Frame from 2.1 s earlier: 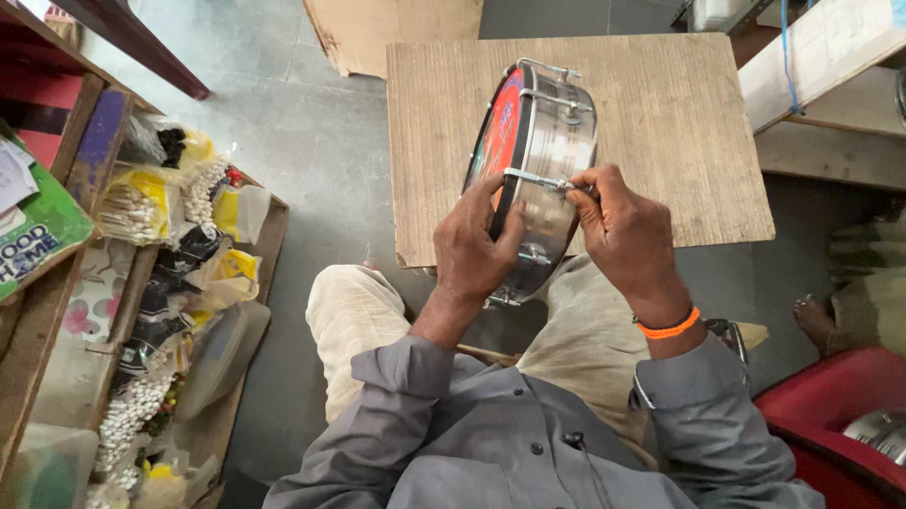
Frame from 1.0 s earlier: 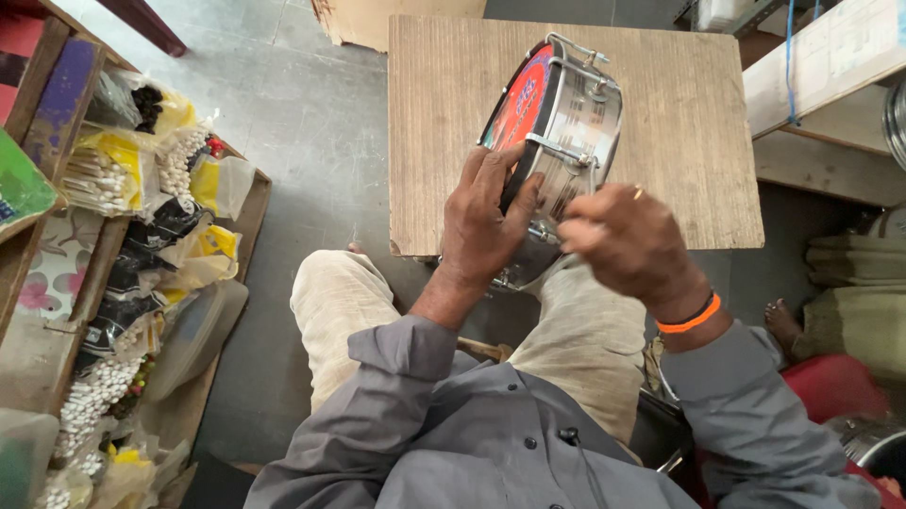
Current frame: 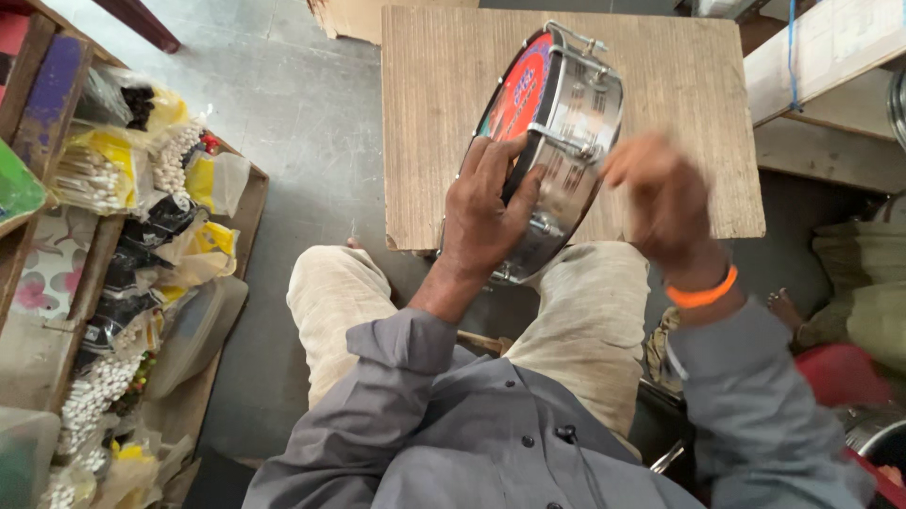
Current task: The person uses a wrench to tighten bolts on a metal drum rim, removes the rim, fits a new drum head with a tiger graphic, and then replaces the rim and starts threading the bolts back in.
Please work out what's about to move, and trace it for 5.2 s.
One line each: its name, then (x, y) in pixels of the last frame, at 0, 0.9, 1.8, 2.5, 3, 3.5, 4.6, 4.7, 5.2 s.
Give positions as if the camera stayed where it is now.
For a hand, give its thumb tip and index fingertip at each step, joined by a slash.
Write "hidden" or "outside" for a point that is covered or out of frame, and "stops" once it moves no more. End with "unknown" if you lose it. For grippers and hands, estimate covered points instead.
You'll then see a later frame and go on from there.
metal drum with red printed head: (542, 153) (551, 156) (549, 156) (534, 173) (536, 168) (532, 169) (533, 167) stops
small steel wrench: (623, 164) (619, 193) (665, 82) (661, 199) (603, 216) (662, 151) (648, 167) (646, 178) (631, 188)
left hand: (537, 172)/(524, 140) (546, 169)/(532, 141) (527, 209)/(518, 173) (555, 201)/(550, 150) (553, 195)/(540, 144) (542, 191)/(529, 140) stops
right hand: (625, 167)/(625, 176) (603, 198)/(602, 198) (711, 15)/(693, 22) (665, 197)/(671, 190) (582, 244)/(577, 244) (725, 125)/(698, 138) (689, 154)/(676, 154) (667, 172)/(662, 163) (634, 186)/(632, 186)

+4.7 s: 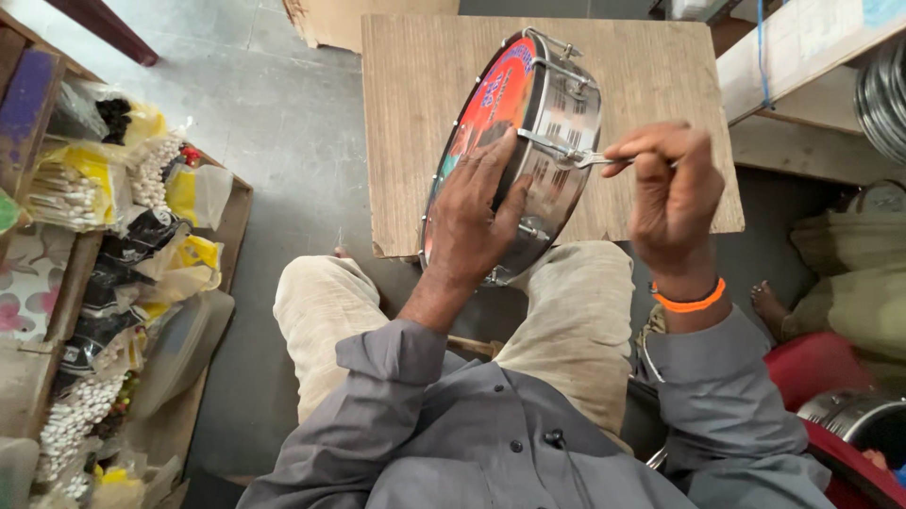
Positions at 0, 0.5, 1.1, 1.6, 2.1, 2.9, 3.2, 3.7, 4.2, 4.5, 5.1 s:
metal drum with red printed head: (512, 156) (517, 151) (521, 139) (515, 174) (515, 170) (495, 162) (497, 157) (497, 153) (502, 161) (501, 166) (507, 157)
small steel wrench: (623, 160) (609, 171) (623, 80) (628, 119) (632, 158) (595, 176) (570, 186) (620, 145) (564, 190) (583, 122) (576, 183)
left hand: (524, 181)/(510, 129) (526, 181)/(514, 130) (506, 222)/(486, 186) (531, 183)/(513, 156) (519, 163)/(501, 134) (510, 175)/(494, 134) (507, 172)/(490, 130) (499, 176)/(482, 121) (503, 178)/(488, 122) (511, 185)/(498, 127) (506, 172)/(493, 115)
right hand: (643, 153)/(638, 145) (612, 169)/(610, 169) (632, 27)/(620, 44) (547, 30)/(551, 33) (647, 146)/(660, 132) (579, 174)/(594, 167) (576, 182)/(566, 187) (641, 129)/(644, 129) (551, 214)/(552, 213) (604, 70)/(594, 83) (552, 204)/(553, 202)

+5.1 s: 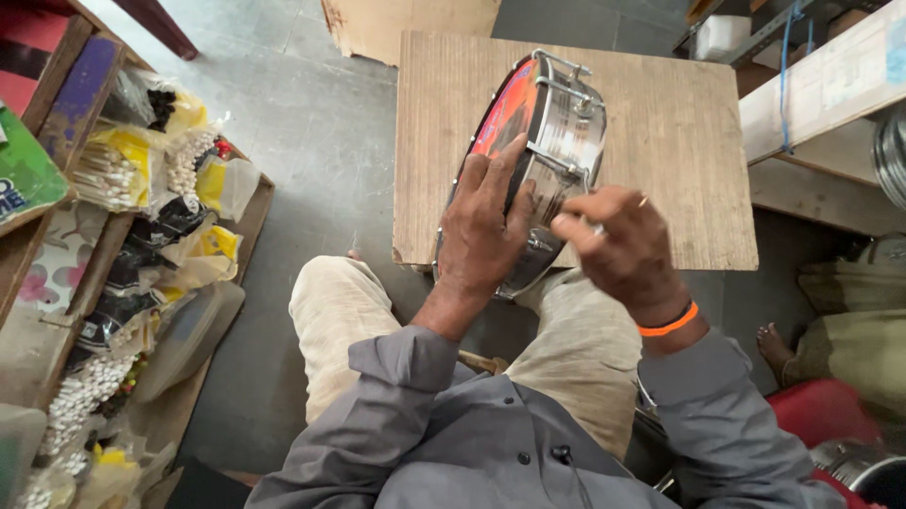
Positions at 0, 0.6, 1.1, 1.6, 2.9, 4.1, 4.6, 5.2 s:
metal drum with red printed head: (527, 173) (526, 170) (535, 175) (534, 180) (534, 166) (558, 169) (549, 199) (536, 201)
small steel wrench: (592, 202) (654, 197) (603, 218) (617, 151) (607, 120) (635, 106) (644, 161) (655, 231)
left hand: (525, 187)/(517, 132) (531, 195)/(526, 138) (553, 198)/(543, 143) (538, 200)/(531, 144) (522, 226)/(497, 170) (527, 223)/(517, 186) (533, 218)/(517, 176) (526, 215)/(514, 190)
right hand: (567, 220)/(568, 219) (678, 195)/(674, 190) (589, 239)/(583, 237) (662, 103)/(647, 116) (634, 58)/(618, 74) (658, 50)/(645, 63) unknown

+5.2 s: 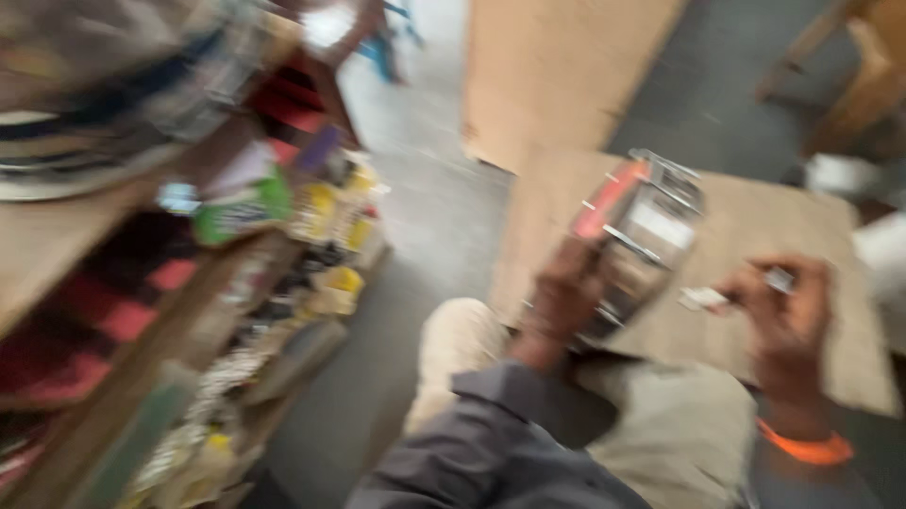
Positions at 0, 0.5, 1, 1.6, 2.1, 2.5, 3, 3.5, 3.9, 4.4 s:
metal drum with red printed head: (626, 247) (621, 243) (618, 241) (621, 239) (615, 244) (620, 245) (626, 240) (617, 255) (609, 257) (609, 227)
small steel wrench: (729, 290) (700, 280) (693, 242) (666, 284) (706, 237) (726, 279) (706, 269) (701, 233) (719, 280) (656, 300)
left hand: (615, 259)/(608, 235) (620, 258)/(612, 231) (618, 264)/(609, 237) (621, 260)/(609, 236) (629, 261)/(617, 236) (629, 264)/(620, 239) (629, 268)/(621, 239) (621, 275)/(612, 250) (610, 220)/(597, 205) (593, 254)/(585, 206)
right hand: (754, 269)/(764, 261) (696, 276)/(705, 272) (730, 208)/(716, 217) (655, 297)/(654, 295) (744, 201)/(731, 209) (736, 290)/(733, 281) (711, 262)/(708, 263) (715, 189)/(697, 210) (733, 242)/(720, 231) (659, 272)/(660, 239)

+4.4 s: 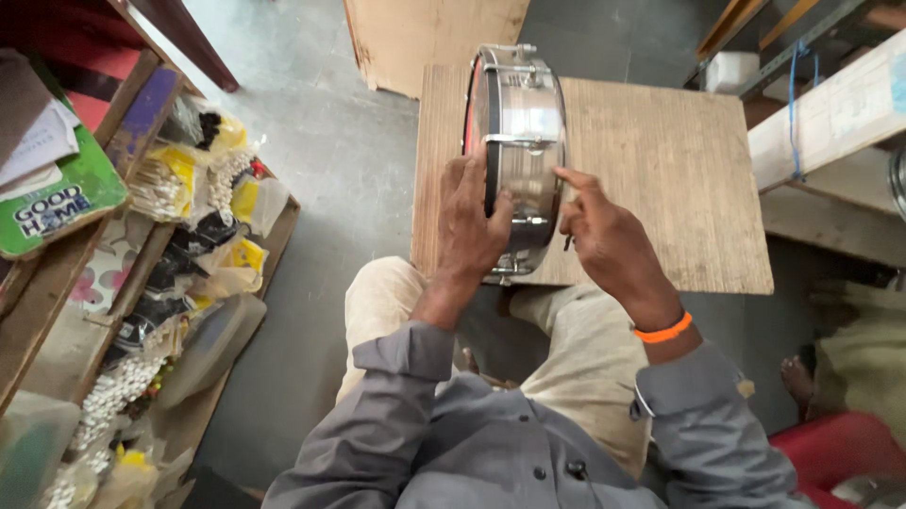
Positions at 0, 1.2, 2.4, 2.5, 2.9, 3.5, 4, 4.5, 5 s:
metal drum with red printed head: (512, 163) (507, 139) (525, 152) (524, 162) (533, 183) (523, 218) (518, 209) (531, 215) (535, 216)
small steel wrench: (571, 233) (566, 133) (597, 92) (593, 101) (571, 256) (582, 246) (613, 223) (581, 241) (632, 181)
left hand: (502, 195)/(483, 143) (507, 149)/(483, 111) (526, 152)/(507, 113) (527, 152)/(509, 114) (523, 211)/(505, 177) (514, 234)/(500, 209) (505, 208)/(488, 197) (527, 214)/(513, 206) (546, 210)/(531, 187)
right hand: (569, 203)/(565, 167) (564, 126)/(557, 137) (618, 38)/(601, 64) (616, 30)/(600, 58) (557, 245)/(565, 223) (561, 234)/(572, 224) (642, 223)/(633, 214) (572, 246)/(576, 235) (666, 140)/(649, 150)

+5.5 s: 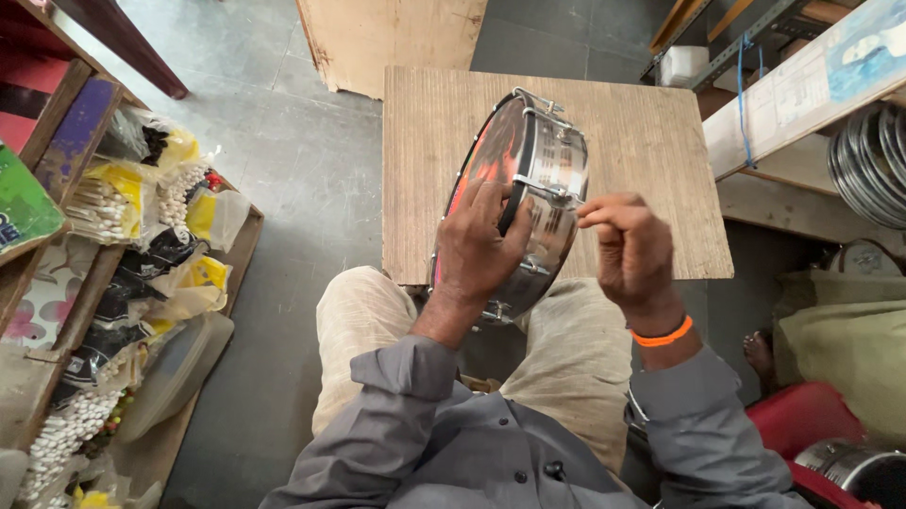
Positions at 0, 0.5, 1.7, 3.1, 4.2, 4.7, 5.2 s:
metal drum with red printed head: (512, 206) (519, 206) (519, 196) (513, 187) (516, 186) (517, 188) (524, 194)
small steel wrench: (600, 218) (598, 189) (639, 206) (614, 164) (615, 162) (558, 218) (569, 202)
left hand: (527, 201)/(511, 199) (523, 208)/(505, 199) (514, 195)/(497, 170) (521, 197)/(503, 180) (512, 197)/(494, 181) stops
right hand: (597, 222)/(600, 216) (614, 163)/(603, 186) (673, 194)/(660, 187) (646, 139)/(634, 142) (664, 138)/(638, 150) (536, 255)/(550, 249) (564, 209)/(561, 193)

